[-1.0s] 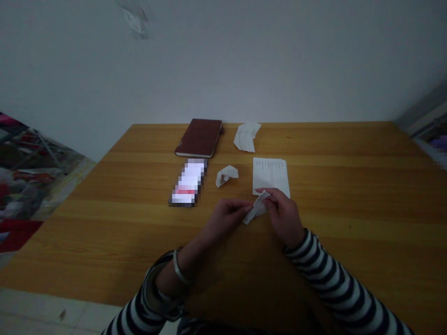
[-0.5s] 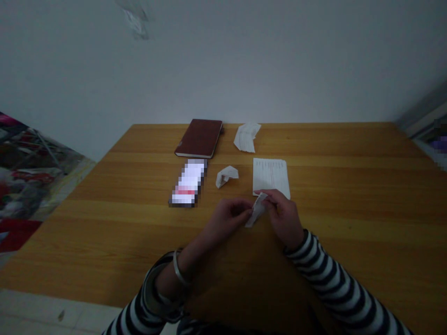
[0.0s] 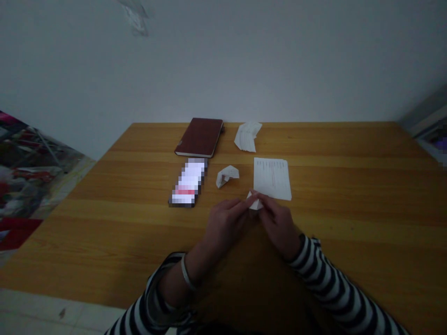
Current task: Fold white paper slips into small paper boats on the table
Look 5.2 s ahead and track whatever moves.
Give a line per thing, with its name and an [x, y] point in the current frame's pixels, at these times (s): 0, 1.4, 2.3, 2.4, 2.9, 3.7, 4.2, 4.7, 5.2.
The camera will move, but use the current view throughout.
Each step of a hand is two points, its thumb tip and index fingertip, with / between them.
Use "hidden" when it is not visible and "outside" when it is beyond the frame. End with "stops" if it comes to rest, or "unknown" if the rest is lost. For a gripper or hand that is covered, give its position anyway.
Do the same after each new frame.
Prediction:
folded white paper slip: [254, 201] [259, 197] [257, 202] [254, 204] [250, 198] [263, 195] [261, 196] [259, 197] [257, 198]
left hand: [246, 210]/[256, 194] [254, 204]/[248, 202] [247, 200]/[246, 191] [248, 199]/[249, 193] [247, 199]/[243, 196] [254, 204]/[244, 200] [257, 208]/[247, 200] [254, 207]/[246, 199] [253, 211]/[245, 193]
right hand: [258, 207]/[252, 191] [261, 201]/[263, 191] [258, 208]/[253, 190] [256, 209]/[250, 192] [256, 205]/[268, 189] [258, 206]/[275, 198] [258, 207]/[271, 195] [255, 210]/[266, 196] [251, 211]/[265, 191]

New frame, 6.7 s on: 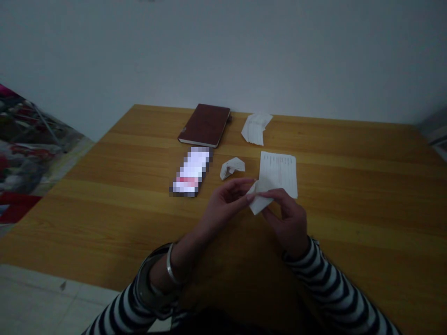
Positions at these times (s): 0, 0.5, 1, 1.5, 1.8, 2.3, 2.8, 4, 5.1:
folded white paper slip: [259, 198] [263, 205] [265, 207] [264, 199] [259, 204] [257, 203] [262, 195] [257, 200] [258, 198]
left hand: [255, 195]/[256, 183] [258, 207]/[264, 192] [262, 211]/[270, 197] [259, 199]/[261, 194] [263, 203]/[256, 203] [261, 204]/[259, 198] [256, 196]/[249, 203] [254, 203]/[256, 196] [253, 204]/[253, 196]
right hand: [263, 206]/[261, 197] [264, 196]/[268, 191] [262, 198]/[267, 184] [266, 198]/[271, 183] [265, 199]/[265, 188] [263, 198]/[264, 191] [265, 197]/[270, 185] [265, 201]/[263, 197] [264, 205]/[265, 200]

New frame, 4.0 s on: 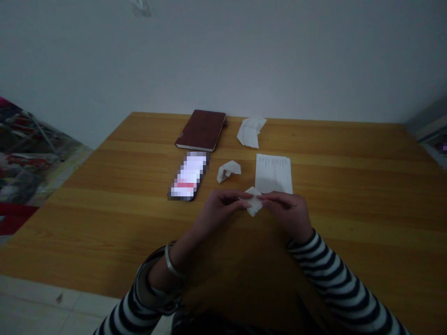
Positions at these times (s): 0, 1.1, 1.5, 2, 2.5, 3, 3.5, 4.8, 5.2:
left hand: [250, 204]/[252, 198] [249, 205]/[249, 198] [249, 199]/[250, 198] [252, 193]/[253, 187] [250, 192]/[256, 201] [255, 204]/[252, 196] [249, 198]/[252, 198] [249, 195]/[248, 200] [248, 195]/[247, 199]
right hand: [261, 202]/[259, 198] [260, 206]/[260, 201] [266, 199]/[270, 204] [267, 194]/[272, 203] [261, 197]/[263, 188] [257, 201]/[252, 205] [254, 205]/[249, 203] [261, 198]/[262, 189] [259, 201]/[258, 196]

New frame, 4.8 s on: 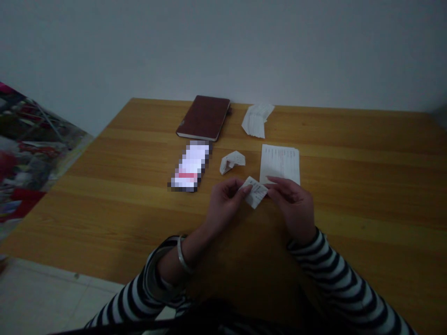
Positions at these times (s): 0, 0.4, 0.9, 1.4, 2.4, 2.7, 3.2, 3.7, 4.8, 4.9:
folded white paper slip: [254, 192] [252, 193] [255, 192] [254, 192] [257, 198] [260, 199] [268, 190] [261, 193] [261, 197] [258, 195]
left hand: [253, 188]/[252, 193] [252, 187]/[251, 192] [254, 188]/[253, 192] [252, 186]/[248, 190] [258, 192]/[265, 190] [259, 199]/[261, 179] [245, 186]/[247, 165] [253, 185]/[249, 201] [254, 197]/[262, 190] [252, 193]/[260, 186]
right hand: [266, 191]/[267, 182] [264, 195]/[263, 189] [266, 192]/[268, 187] [264, 192]/[264, 189] [261, 193]/[263, 191] [260, 197]/[262, 185] [271, 188]/[273, 179] [267, 190]/[274, 189] [268, 192]/[264, 190] [268, 193]/[262, 190]

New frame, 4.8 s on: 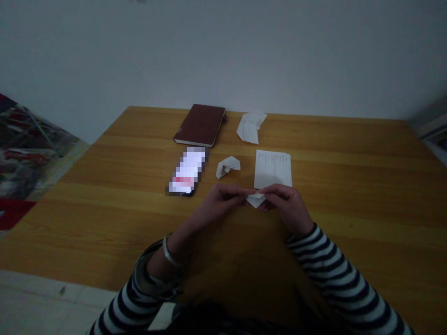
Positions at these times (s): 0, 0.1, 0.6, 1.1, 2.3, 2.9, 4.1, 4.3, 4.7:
folded white paper slip: [256, 199] [253, 197] [250, 200] [255, 200] [259, 202] [258, 200] [252, 208] [250, 208] [250, 204]
left hand: [249, 199]/[256, 193] [247, 195]/[255, 189] [250, 198]/[252, 199] [253, 199]/[255, 198] [257, 202]/[259, 202] [257, 199]/[258, 201] [257, 197]/[255, 212] [257, 196]/[255, 212] [254, 191]/[250, 206]
right hand: [263, 195]/[259, 193] [262, 196]/[257, 193] [258, 198]/[255, 181] [261, 190]/[258, 196] [267, 188]/[261, 193] [265, 188]/[261, 192] [257, 199]/[257, 202] [255, 198]/[256, 201] [255, 199]/[253, 197]

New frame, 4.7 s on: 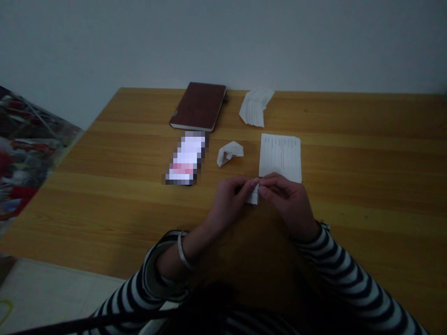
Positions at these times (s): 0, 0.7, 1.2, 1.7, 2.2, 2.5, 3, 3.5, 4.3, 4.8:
folded white paper slip: [254, 195] [263, 187] [263, 190] [257, 196] [254, 185] [252, 184] [257, 183] [260, 177] [268, 179] [262, 182]
left hand: [258, 180]/[254, 196] [249, 174]/[257, 177] [255, 179]/[252, 195] [256, 184]/[249, 201] [251, 177]/[243, 197] [249, 177]/[242, 196] [250, 182]/[256, 186] [253, 182]/[258, 172] [260, 192]/[267, 194] [259, 193]/[264, 180]
right hand: [259, 189]/[257, 187] [268, 186]/[266, 167] [268, 187]/[269, 172] [264, 186]/[260, 169] [260, 188]/[257, 202] [261, 185]/[257, 200] [261, 184]/[259, 199] [266, 179]/[258, 177] [262, 184]/[254, 169] [260, 188]/[253, 169]

